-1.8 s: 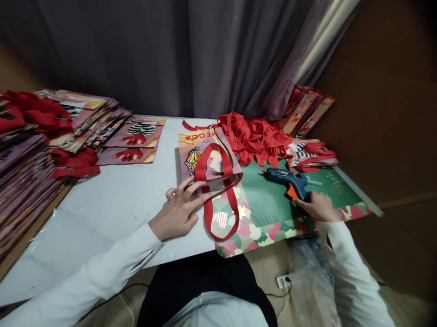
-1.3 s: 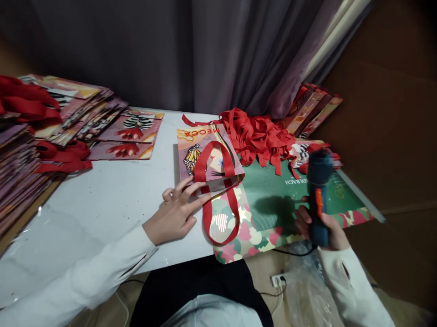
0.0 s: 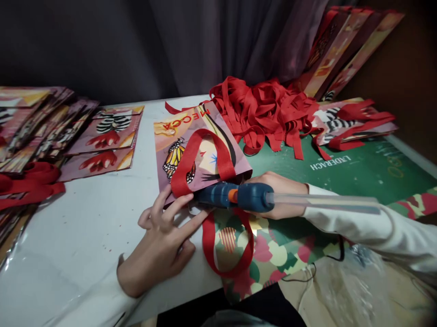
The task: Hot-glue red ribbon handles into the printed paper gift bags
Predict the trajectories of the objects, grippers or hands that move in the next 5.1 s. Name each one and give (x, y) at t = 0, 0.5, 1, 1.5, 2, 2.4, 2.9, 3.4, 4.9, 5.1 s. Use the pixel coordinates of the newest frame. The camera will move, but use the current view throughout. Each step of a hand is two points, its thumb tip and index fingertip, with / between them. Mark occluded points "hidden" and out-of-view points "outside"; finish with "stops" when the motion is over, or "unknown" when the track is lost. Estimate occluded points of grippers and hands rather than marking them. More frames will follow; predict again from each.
butterfly-print gift bag with red handles: (199, 158) (200, 155) (201, 156) (199, 158) (195, 163) (189, 164) (189, 162) (189, 161) (194, 160) (196, 160)
blue hot glue gun: (236, 196) (231, 195) (242, 192) (259, 188) (264, 186) (252, 190) (237, 199) (321, 206) (230, 193) (238, 189)
left hand: (185, 234)/(208, 213) (185, 236)/(209, 212) (184, 237)/(210, 211) (186, 238)/(212, 211) (187, 240)/(211, 214) (190, 242)/(210, 214) (194, 240)/(210, 214) (187, 243)/(209, 214) (185, 238)/(210, 215) (185, 238)/(210, 214)
right hand: (251, 209)/(247, 205) (245, 210)/(243, 207) (252, 206)/(261, 204) (267, 203)/(277, 201) (280, 197)/(287, 197) (283, 194)/(289, 203) (269, 197)/(274, 200) (314, 221)/(320, 217) (249, 203)/(245, 195) (254, 203)/(256, 195)

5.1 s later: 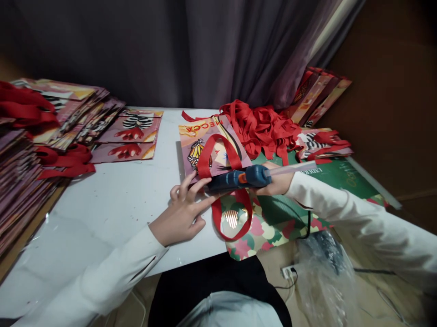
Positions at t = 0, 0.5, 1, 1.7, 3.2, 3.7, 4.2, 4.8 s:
blue hot glue gun: (243, 178) (255, 176) (259, 175) (264, 172) (256, 180) (317, 171) (328, 185) (316, 183)
right hand: (252, 192)/(253, 187) (261, 189)/(264, 186) unknown

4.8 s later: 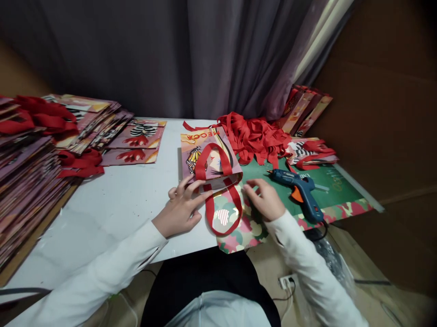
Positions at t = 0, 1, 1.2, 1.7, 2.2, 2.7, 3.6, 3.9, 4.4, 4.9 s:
left hand: (195, 210)/(213, 194) (195, 205)/(212, 188) (197, 204)/(214, 186) (216, 203)/(221, 185) (214, 194)/(215, 181) (213, 194)/(214, 186) unknown
right hand: (246, 185)/(247, 184) (246, 196)/(237, 185) (234, 198)/(230, 195) (231, 201)/(226, 192) (232, 201)/(227, 191) (233, 201)/(227, 191) (216, 208)/(207, 197) (228, 203)/(220, 200) (214, 191)/(209, 191) (213, 191)/(213, 191)

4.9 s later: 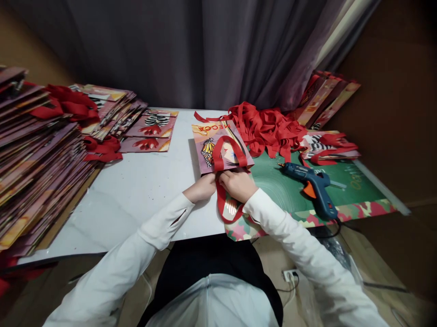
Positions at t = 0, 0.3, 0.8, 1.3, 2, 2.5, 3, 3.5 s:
left hand: (216, 184)/(223, 183) (227, 184)/(233, 181) (223, 184)/(229, 175) (231, 185)/(233, 172) (227, 187)/(238, 177) (225, 183)/(237, 172) unknown
right hand: (222, 181)/(222, 181) (249, 184)/(248, 188) (302, 271)/(312, 280) (257, 188)/(254, 190) (244, 194)/(246, 192) (250, 186)/(246, 183) (242, 179)/(236, 172) (231, 180)/(228, 178)

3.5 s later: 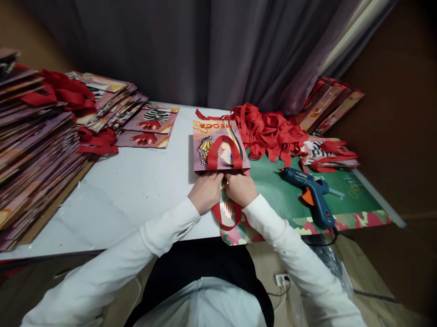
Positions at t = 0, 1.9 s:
left hand: (220, 185)/(225, 174) (208, 179)/(211, 178)

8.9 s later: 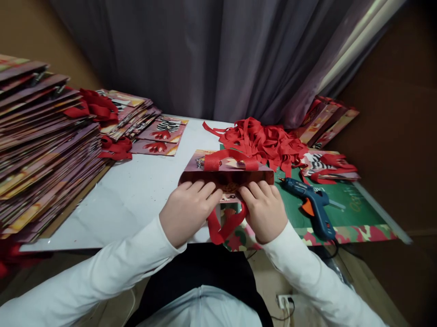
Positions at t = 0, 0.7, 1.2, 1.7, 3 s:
butterfly-print gift bag with red handles: (227, 173) (227, 186) (222, 186) (221, 178) (221, 162)
left hand: (210, 199)/(217, 194) (204, 217)/(218, 208) (189, 238)/(209, 230) (204, 202)/(216, 199) (196, 177)/(205, 181)
right hand: (243, 194)/(241, 193) (259, 211)/(254, 210) (258, 224)/(253, 230) (241, 201)/(232, 193) (248, 176)/(240, 176)

